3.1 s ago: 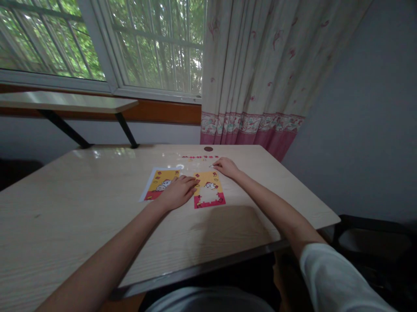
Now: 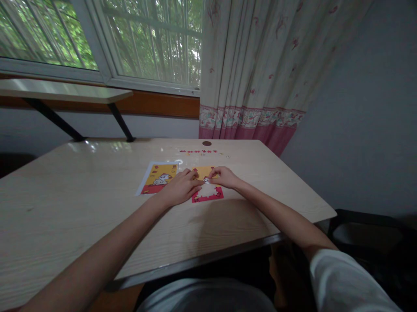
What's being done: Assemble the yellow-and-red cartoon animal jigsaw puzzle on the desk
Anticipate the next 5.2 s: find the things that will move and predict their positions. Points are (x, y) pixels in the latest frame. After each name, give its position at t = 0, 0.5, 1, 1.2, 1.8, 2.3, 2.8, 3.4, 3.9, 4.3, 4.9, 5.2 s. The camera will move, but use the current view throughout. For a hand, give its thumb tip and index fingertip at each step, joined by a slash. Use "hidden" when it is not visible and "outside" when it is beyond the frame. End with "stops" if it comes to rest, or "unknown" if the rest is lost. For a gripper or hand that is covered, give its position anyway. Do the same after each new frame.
left hand: (201, 187)/(205, 184) (199, 187)/(204, 182) (192, 185)/(195, 181) stops
right hand: (209, 181)/(209, 179) (214, 177)/(213, 177) (214, 183)/(210, 180) (213, 185)/(208, 183) (213, 185)/(208, 183) (224, 168)/(220, 165) (230, 164)/(225, 161) (227, 164)/(227, 162) (226, 164)/(226, 162) (223, 162)/(221, 160) unknown

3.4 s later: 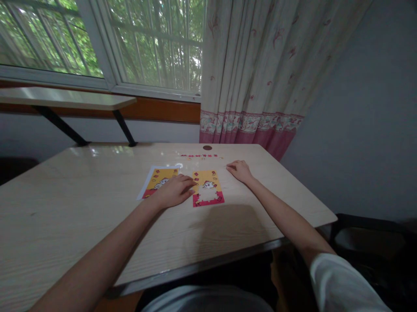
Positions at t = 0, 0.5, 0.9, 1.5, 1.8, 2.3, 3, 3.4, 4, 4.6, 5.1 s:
white and yellow puzzle piece: (190, 159) (190, 159) (190, 159) (194, 161) (196, 162) (193, 163) (206, 168) (202, 176) (204, 177) (203, 186) (202, 187)
left hand: (193, 190)/(196, 186) (193, 190)/(196, 186) (194, 190)/(197, 186) (194, 190)/(197, 186) (194, 190)/(197, 186) (193, 191)/(196, 186) (196, 183)/(199, 182) (199, 182)/(200, 184) (199, 177)/(200, 181) (191, 187)/(194, 188) (191, 191)/(200, 191)

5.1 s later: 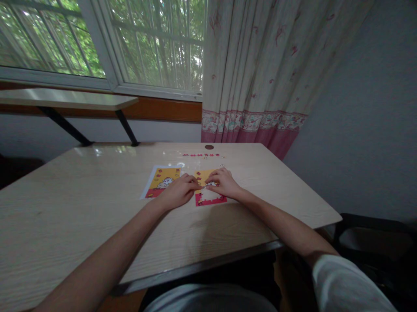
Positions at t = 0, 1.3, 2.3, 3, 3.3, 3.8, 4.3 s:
yellow-edged puzzle piece: (223, 157) (223, 157) (223, 157) (223, 157) (217, 156) (216, 160) (214, 164)
left hand: (193, 190)/(202, 190) (195, 189)/(205, 188) (197, 190)/(208, 188) (192, 185)/(201, 184) (189, 183)/(196, 184) stops
right hand: (206, 188)/(206, 183) (220, 178)/(217, 175) (214, 184)/(214, 179) (226, 162)/(221, 159) (219, 158)/(215, 157) (208, 165)/(204, 163) (223, 165)/(221, 164)

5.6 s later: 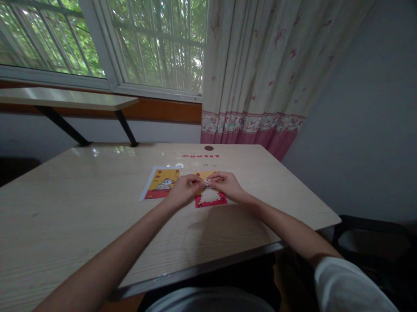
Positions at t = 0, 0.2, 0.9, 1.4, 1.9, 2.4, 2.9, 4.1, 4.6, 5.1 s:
left hand: (204, 183)/(204, 186) (203, 182)/(203, 185) (203, 183)/(203, 185) (203, 181)/(203, 184) (203, 181)/(203, 185) (202, 182)/(202, 184) (199, 178)/(200, 179) (194, 187)/(196, 184) stops
right hand: (207, 183)/(206, 180) (208, 183)/(207, 178) (210, 185)/(207, 180) (208, 183)/(209, 182) (208, 184)/(207, 177) (209, 185)/(208, 179) (214, 183)/(213, 177) (209, 192)/(209, 189) stops

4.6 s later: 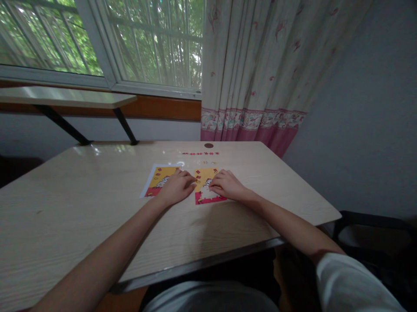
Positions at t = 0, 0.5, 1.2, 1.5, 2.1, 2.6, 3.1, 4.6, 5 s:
yellow and white patterned puzzle piece: (205, 162) (205, 162) (205, 162) (205, 163) (208, 178) (206, 175) (209, 178) (205, 187) (206, 187)
left hand: (195, 184)/(196, 182) (195, 185)/(197, 182) (195, 184)/(196, 182) (194, 185)/(196, 182) (203, 182)/(205, 183) (201, 175)/(200, 179) (196, 180)/(198, 180) (193, 189)/(201, 190) (196, 190)/(207, 190)
right hand: (210, 189)/(210, 187) (210, 189)/(209, 186) (211, 162)/(210, 161) (207, 165)/(207, 164) (210, 179)/(210, 177) (210, 176)/(210, 174) (211, 178)/(212, 178) (215, 187)/(211, 185) (222, 184)/(218, 180)

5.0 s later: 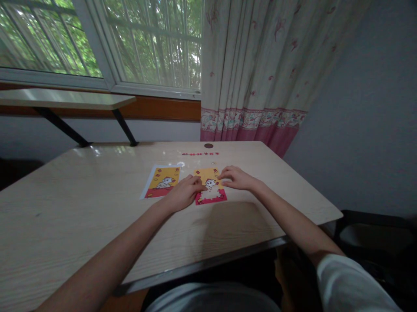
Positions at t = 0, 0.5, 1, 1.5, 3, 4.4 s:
yellow-edged puzzle piece: (214, 163) (215, 163) (227, 171) (209, 180) (219, 180) (216, 186)
left hand: (197, 190)/(207, 191) (196, 190)/(207, 191) (198, 190)/(207, 190) (206, 184)/(207, 179) (202, 185)/(205, 184) (208, 192)/(213, 189)
right hand: (222, 184)/(218, 180) (219, 167)/(215, 162) (230, 173)/(229, 172) (211, 183)/(211, 181) (221, 181)/(222, 180) (218, 186)/(218, 184)

